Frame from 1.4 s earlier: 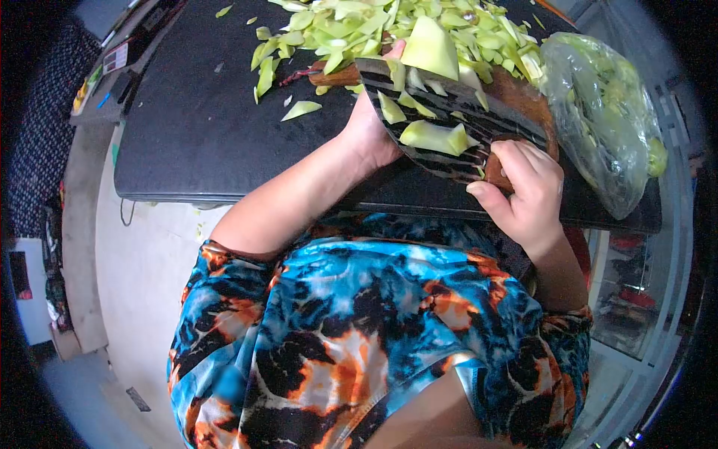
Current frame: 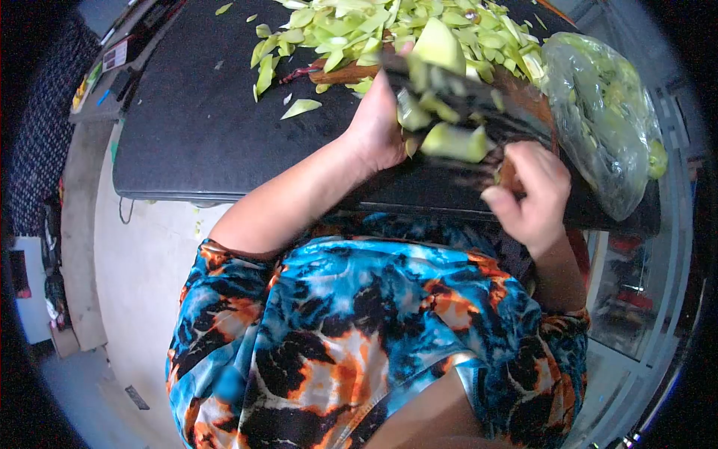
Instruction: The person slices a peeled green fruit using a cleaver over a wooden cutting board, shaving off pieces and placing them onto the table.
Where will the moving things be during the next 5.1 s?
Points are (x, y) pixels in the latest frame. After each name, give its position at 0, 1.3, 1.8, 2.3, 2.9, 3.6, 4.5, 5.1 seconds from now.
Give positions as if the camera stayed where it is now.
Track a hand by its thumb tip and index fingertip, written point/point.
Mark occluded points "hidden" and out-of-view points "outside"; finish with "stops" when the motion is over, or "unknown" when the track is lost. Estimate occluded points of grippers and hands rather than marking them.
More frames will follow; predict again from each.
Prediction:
peeled green fruit: (438, 48) (431, 46) (437, 84) (435, 68) (439, 84) (425, 64) (441, 52) (422, 54)
cleaver with wooden handle: (466, 118) (459, 118) (522, 46) (450, 144) (511, 50) (439, 141) (461, 118) (464, 117)
left hand: (402, 45)/(452, 61) (393, 43)/(450, 61) (412, 46)/(459, 70) (409, 50)/(449, 69) (411, 50)/(445, 67) (392, 47)/(440, 59) (398, 52)/(443, 64) (387, 40)/(440, 62)
right hand: (475, 186)/(509, 166) (477, 179)/(507, 161) (537, 86)/(547, 97) (463, 202)/(496, 175) (525, 95)/(540, 110) (451, 195)/(484, 171) (473, 179)/(503, 159) (479, 180)/(503, 165)

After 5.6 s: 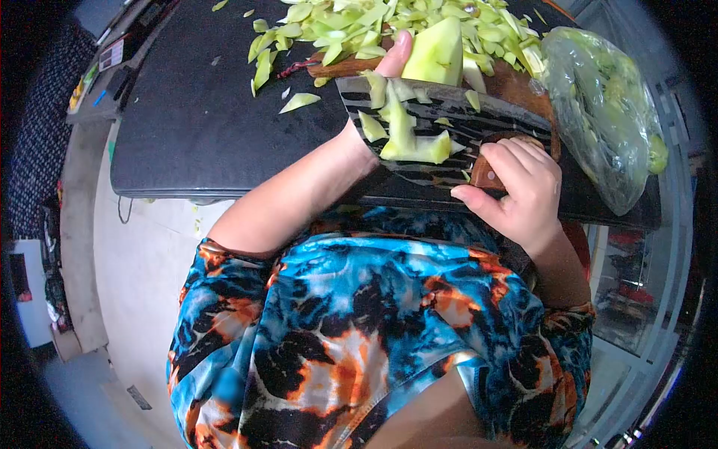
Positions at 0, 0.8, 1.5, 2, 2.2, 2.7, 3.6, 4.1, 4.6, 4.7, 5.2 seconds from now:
peeled green fruit: (435, 56) (433, 29) (431, 27) (436, 35) (440, 38) (434, 72) (433, 89) (427, 79) (449, 81) (445, 73) (438, 51)
cleaver with wooden handle: (440, 130) (447, 84) (441, 79) (440, 90) (447, 92) (521, 61) (496, 73) (488, 72) (514, 58) (537, 55) (433, 130)
left hand: (397, 32)/(457, 54) (401, 46)/(432, 56) (404, 50)/(424, 49) (402, 38)/(426, 44) (402, 35)/(427, 42) (411, 34)/(449, 49) (421, 47)/(442, 63) (411, 36)/(439, 52) (432, 38)/(468, 64) (428, 40)/(461, 63) (412, 29)/(454, 54)
right hand: (454, 190)/(487, 164) (464, 142)/(496, 140) (459, 139)/(492, 141) (459, 147)/(492, 144) (473, 151)/(505, 155) (584, 63)/(565, 124) (546, 55)/(557, 126) (539, 66)/(533, 131) (572, 58)/(568, 125) (592, 64)/(572, 116) (460, 200)/(458, 149)

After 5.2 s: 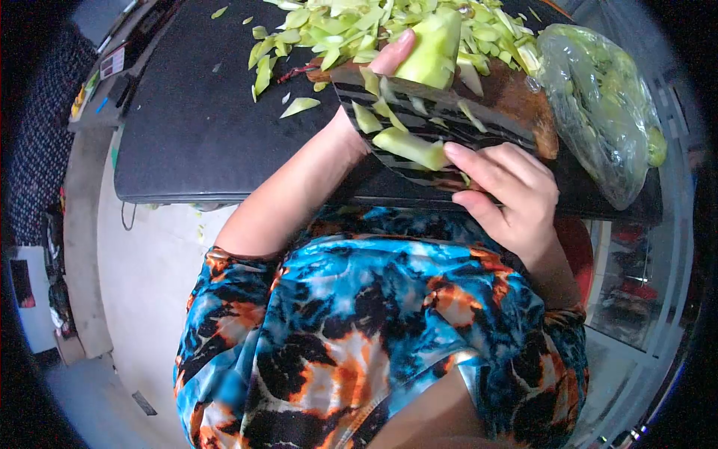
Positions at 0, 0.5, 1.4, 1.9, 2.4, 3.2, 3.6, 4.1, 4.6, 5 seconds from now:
peeled green fruit: (432, 53) (439, 52) (455, 46) (431, 65) (413, 37) (438, 58) (415, 62) (411, 81) (393, 18) outside
cleaver with wooden handle: (426, 129) (427, 118) (420, 88) (517, 11) outside (545, 0) (541, 5) outside outside (379, 66)
left hand: (404, 33)/(447, 55) (408, 35)/(451, 56) (402, 61)/(428, 58) (404, 34)/(435, 47) (389, 1)/(426, 19) (450, 65)/(435, 26) (344, 1)/outside (408, 91)/(421, 40) outside outside
right hand: (456, 196)/(451, 147) (452, 190)/(449, 139) (430, 160)/(433, 109) (489, 71)/(516, 29) (454, 25)/outside (533, 14)/outside (526, 1)/(531, 1) (528, 9)/(525, 20) (464, 36)/(495, 45) (396, 129)/(436, 103)

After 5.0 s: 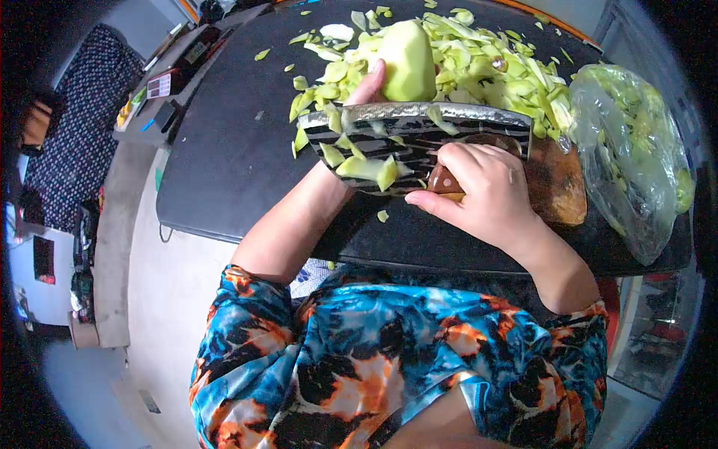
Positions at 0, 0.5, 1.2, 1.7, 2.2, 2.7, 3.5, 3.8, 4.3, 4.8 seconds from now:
peeled green fruit: (405, 65) (397, 57) (398, 55) (389, 79) (392, 67) (381, 51) (384, 69) (390, 82) (379, 82) (383, 81)
cleaver with wooden handle: (404, 144) (418, 126) (420, 120) (505, 40) (405, 137) (423, 111) (405, 134) (395, 156) (462, 66) (394, 155)
left hand: (376, 56)/(432, 63) (351, 55)/(416, 61) (354, 64)/(399, 63) (348, 59)/(410, 65) (341, 62)/(419, 72) (342, 69)/(396, 64) (335, 76)/(395, 69) (340, 68)/(401, 69) (342, 72)/(390, 65) (338, 76)/(398, 73)
right hand: (416, 200)/(450, 177) (425, 182)/(458, 160) (426, 179)/(462, 164) (509, 79)/(524, 98) (413, 195)/(450, 172) (426, 172)/(463, 159) (410, 194)/(448, 174) (398, 211)/(435, 186) (457, 120)/(487, 127) (400, 208)/(435, 185)

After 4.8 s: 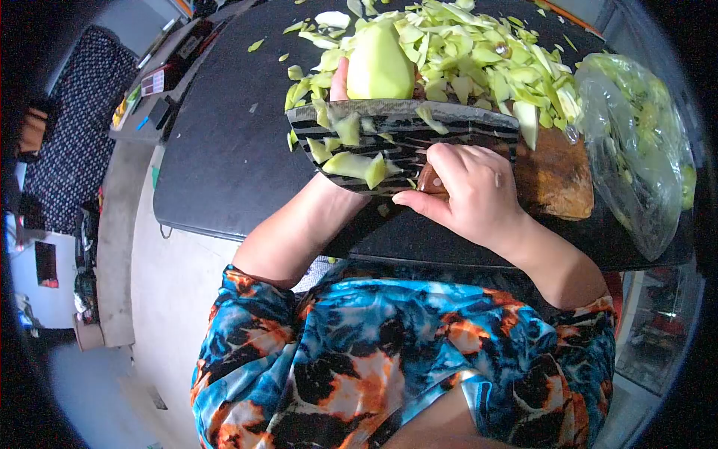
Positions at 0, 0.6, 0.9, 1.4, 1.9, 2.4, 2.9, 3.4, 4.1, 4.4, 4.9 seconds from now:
peeled green fruit: (379, 65) (379, 62) (383, 80) (395, 67) (380, 45) (412, 58) (329, 83) stops
cleaver with wooden handle: (393, 143) (391, 144) (453, 61) (381, 159) (420, 112) (508, 45) (498, 104) (491, 137) (521, 127) (521, 107) (461, 185)
left hand: (331, 62)/(395, 56) (339, 62)/(385, 47) (351, 60)/(401, 59) (343, 49)/(423, 64) (331, 54)/(395, 54) (431, 81)/(405, 47) (478, 100)/(489, 57) (503, 80)/(499, 48) (270, 221)/(282, 207) (314, 269)/(329, 246) (320, 256)/(326, 245)
right hand: (400, 199)/(438, 174) (413, 205)/(451, 173) (459, 113)/(491, 118) (400, 218)/(436, 188) (421, 167)/(464, 149) (503, 81)/(523, 95) (495, 146)/(522, 136) (499, 174)/(525, 162) (542, 158)/(560, 160) (544, 150)/(558, 155) (483, 224)/(510, 210)

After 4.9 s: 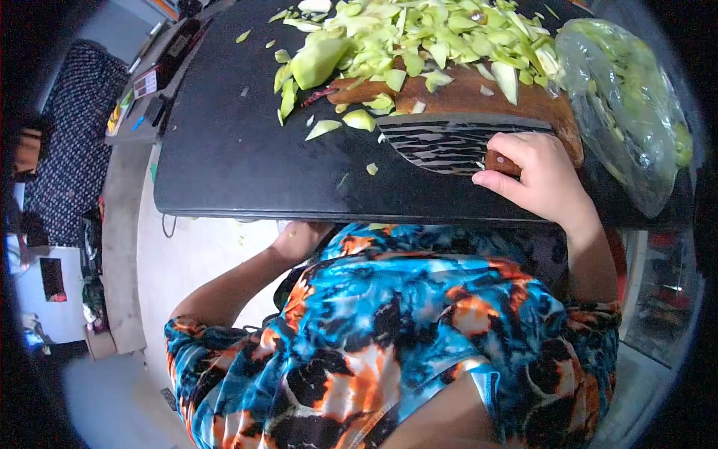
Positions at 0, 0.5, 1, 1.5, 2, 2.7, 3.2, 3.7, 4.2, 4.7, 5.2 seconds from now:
peeled green fruit: (319, 61) (319, 61) (325, 57) (434, 95) (440, 100) (577, 59) (662, 173) (526, 247) (519, 131) (320, 93) (293, 91)
cleaver with wooden handle: (454, 143) (436, 149) (488, 25) (510, 79) (494, 90) (537, 138) (632, 126) (482, 157) (512, 30) (477, 149) (467, 114)
left hand: (322, 234)/(328, 222) (280, 97)/(277, 42) (325, 79)/(301, 49) (427, 126)/(447, 83) (429, 129)/(460, 99) (538, 95)/(566, 22) (327, 211)/(330, 196) (360, 208)/(370, 195) (426, 63)/(480, 95) (288, 81)/(334, 76) (255, 81)/(310, 65)
right hand: (480, 179)/(507, 166) (460, 184)/(485, 164) (504, 47)/(522, 60) (538, 87)/(538, 93) (516, 80)/(505, 62) (565, 85)/(544, 47) (676, 201)/(660, 135) (537, 268)/(532, 210) (538, 155)/(526, 88) (520, 219)/(504, 164) (495, 157)/(481, 127)

